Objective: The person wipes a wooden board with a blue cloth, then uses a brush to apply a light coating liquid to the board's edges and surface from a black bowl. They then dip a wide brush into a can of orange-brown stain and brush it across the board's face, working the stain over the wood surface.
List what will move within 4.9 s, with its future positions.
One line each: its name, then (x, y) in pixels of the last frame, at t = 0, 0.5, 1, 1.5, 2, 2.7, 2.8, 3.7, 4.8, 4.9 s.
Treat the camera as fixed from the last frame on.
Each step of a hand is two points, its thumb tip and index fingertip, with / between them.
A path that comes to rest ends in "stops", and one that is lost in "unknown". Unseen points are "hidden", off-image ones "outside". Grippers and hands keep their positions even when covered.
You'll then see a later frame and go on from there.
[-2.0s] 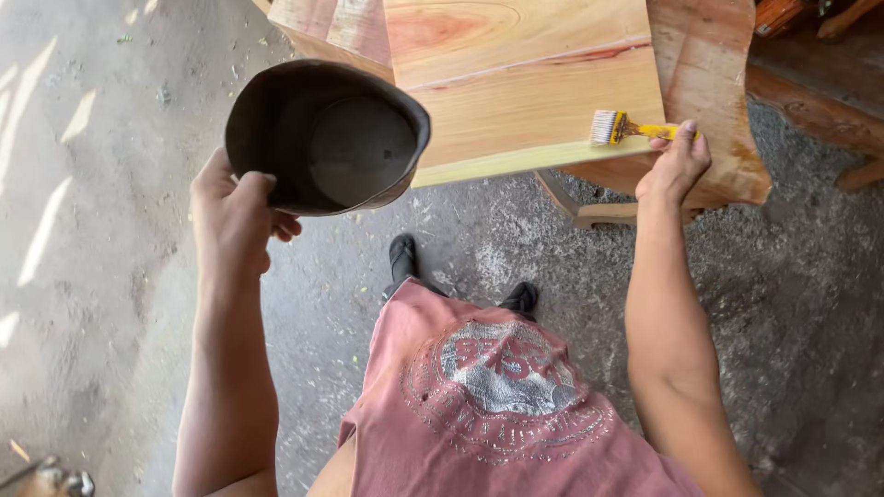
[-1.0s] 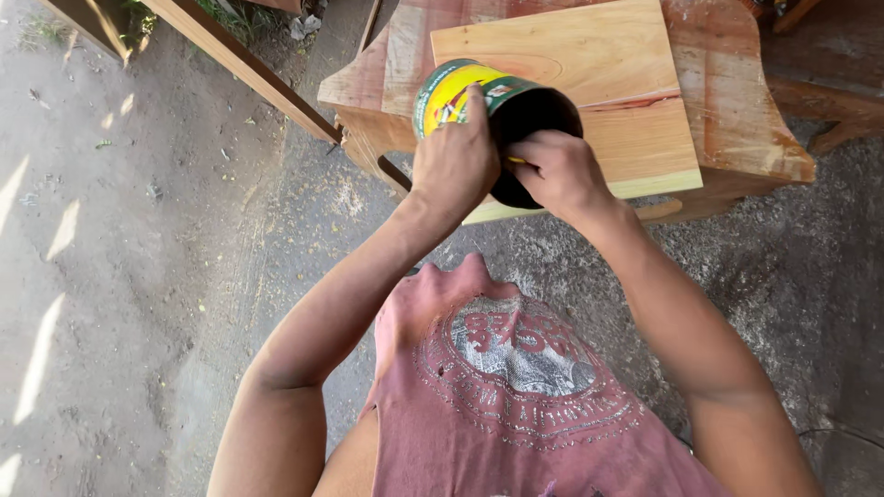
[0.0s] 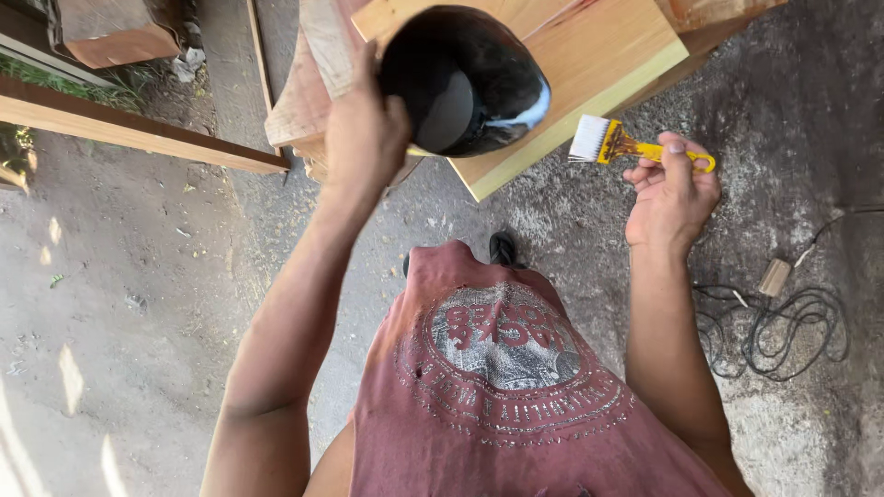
green and yellow can with dark interior: (460, 81) (358, 210) (370, 289) (367, 287) (348, 285) (360, 282) (363, 283) (395, 271) (417, 273) (416, 273)
yellow-handled paintbrush: (631, 146) (533, 176) (508, 197) (519, 173) (486, 225) (502, 204) (504, 194) (510, 196) (627, 95) (617, 107)
left hand: (381, 94)/(363, 25) (321, 268)/(318, 239) (348, 352)/(340, 332) (336, 349)/(321, 317) (313, 343)/(295, 308) (323, 335)/(301, 297) (324, 337)/(305, 297) (349, 319)/(345, 292) (357, 309)/(353, 268) (355, 306)/(350, 269)
right hand: (671, 146)/(669, 142) (550, 175)/(547, 170) (528, 191)/(524, 183) (526, 165)/(526, 162) (482, 231)/(480, 224) (512, 200)/(509, 193) (519, 187)/(518, 180) (516, 198)/(514, 192) (629, 103)/(629, 95) (629, 104)/(629, 94)

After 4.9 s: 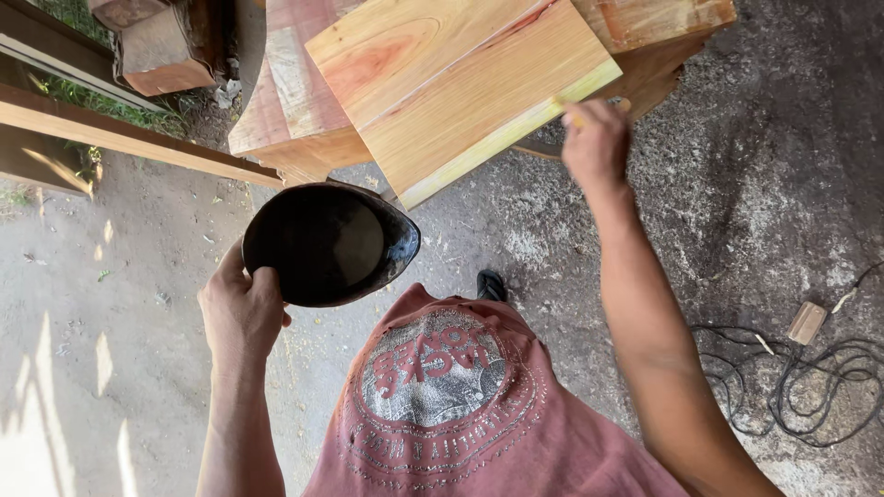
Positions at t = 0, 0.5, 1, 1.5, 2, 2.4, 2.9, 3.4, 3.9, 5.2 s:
green and yellow can with dark interior: (329, 244) (327, 244) (331, 244) (331, 250) (326, 250) (324, 249) (324, 249) (350, 249) (363, 226) (323, 258)
yellow-handled paintbrush: (568, 110) (613, 73) (615, 90) (598, 108) (516, 148) (527, 175) (547, 147) (552, 157) hidden (511, 195)
left hand: (258, 263)/(267, 235) (255, 268)/(267, 242) (264, 271)/(274, 244) (265, 276)/(278, 254) (266, 271)/(278, 258) (256, 273)/(266, 252) (257, 270)/(263, 249) (291, 272)/(276, 238) (337, 246)/(308, 216) (267, 287)/(266, 275)
right hand: (579, 107)/(577, 98) (604, 88)/(603, 77) (616, 102)/(610, 95) (600, 106)/(606, 95) (516, 160)/(518, 146) (538, 185)/(536, 174) (557, 140)/(553, 146) (566, 163)/(565, 156) (365, 250)/(353, 241) (526, 202)/(521, 197)

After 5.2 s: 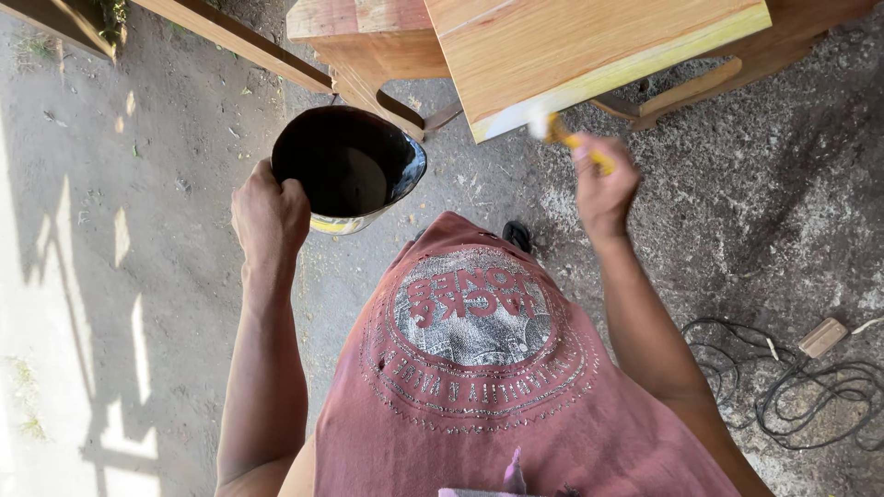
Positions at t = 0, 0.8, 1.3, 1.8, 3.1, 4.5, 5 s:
green and yellow can with dark interior: (347, 167) (365, 155) (365, 148) (362, 156) (347, 164) hidden hidden
yellow-handled paintbrush: (565, 137) (611, 105) (507, 146) (643, 71) (715, 71) (594, 196) (581, 191)
left hand: (283, 187)/(284, 174) (292, 168)/(293, 149) (289, 155)/(291, 137) (288, 169)/(290, 145) (273, 183)/(281, 166) unknown
right hand: (579, 148)/(576, 142) (622, 111)/(622, 103) (509, 160)/(507, 143) (663, 63)/(661, 63) (719, 71)/(725, 63) (607, 216)/(618, 203) (592, 214)/(604, 202)

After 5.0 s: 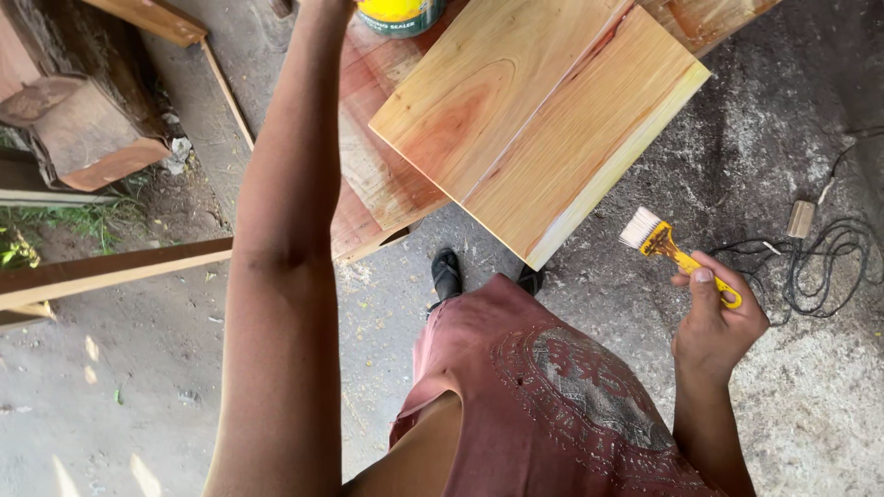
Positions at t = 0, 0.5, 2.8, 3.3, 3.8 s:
yellow-handled paintbrush: (674, 253) (620, 244) (756, 231) (753, 187) (761, 129)
rectangular wooden board: (537, 110) (537, 110) hidden (603, 64) (615, 58)
right hand: (701, 269)/(701, 254) (641, 253)/(635, 240) (785, 247)/(779, 236) (790, 196)/(782, 188) (795, 134)/(793, 125)

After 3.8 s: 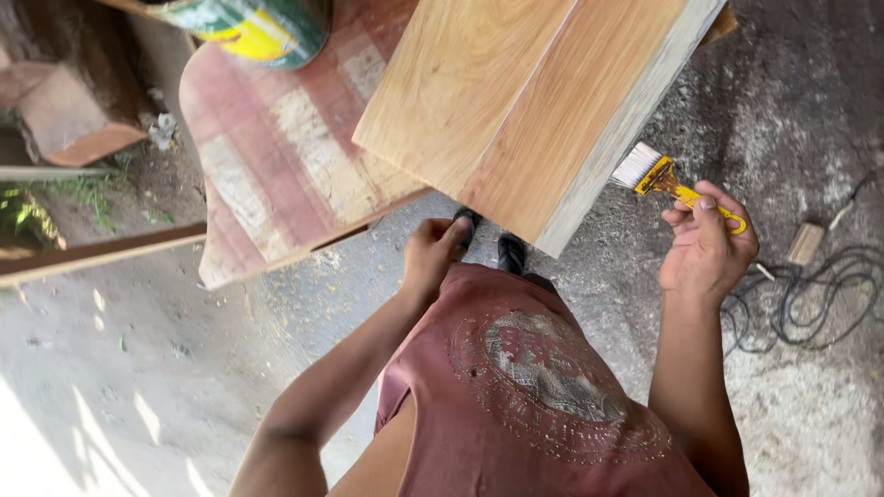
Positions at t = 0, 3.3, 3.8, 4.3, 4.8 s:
green and yellow can with dark interior: (256, 28) hidden (269, 14) (323, 83) (386, 163)
yellow-handled paintbrush: (674, 188) (513, 287) (572, 315) (574, 330) (527, 279)
rectangular wooden board: (535, 90) (479, 117) (500, 108) stops
left hand: (463, 220)/(454, 228) (419, 140)/(389, 110) outside unknown
right hand: (706, 200)/(707, 188) (526, 293)/(519, 282) (587, 325)/(588, 312) (586, 341)/(587, 327) (406, 200)/(407, 197)

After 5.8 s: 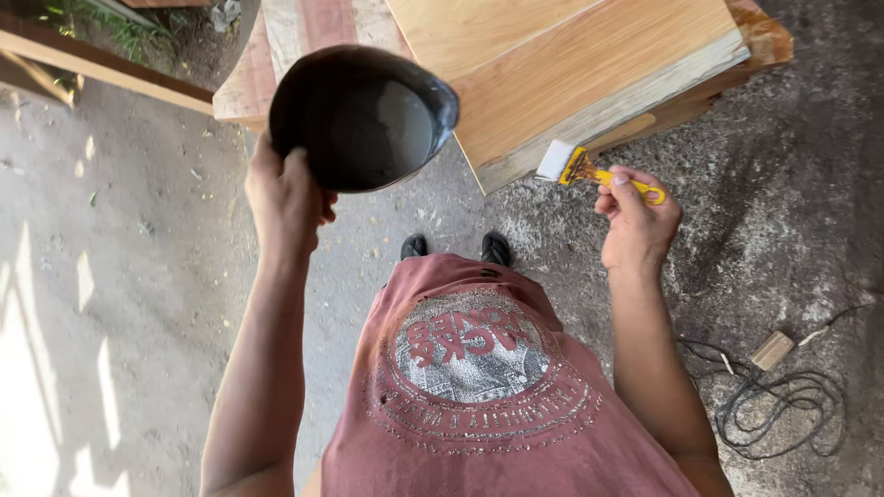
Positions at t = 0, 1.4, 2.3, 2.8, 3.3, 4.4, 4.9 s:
green and yellow can with dark interior: (362, 119) (365, 161) (378, 155) (383, 157) (389, 157) (365, 172) (367, 170)
yellow-handled paintbrush: (595, 174) (571, 150) (685, 94) (741, 54) (723, 54) (574, 133) (665, 83)
left hand: (296, 157)/(302, 132) (320, 213)/(314, 187) (328, 208)/(320, 176) (336, 206)/(327, 176) (338, 205)/(331, 175) (320, 220)/(311, 195) (321, 219)/(312, 191)
right hand: (615, 174)/(616, 167) (572, 152)/(573, 123) (695, 95)/(694, 86) (726, 70)/(723, 58) (725, 63)/(724, 48) (572, 129)/(571, 113) (659, 87)/(660, 76)

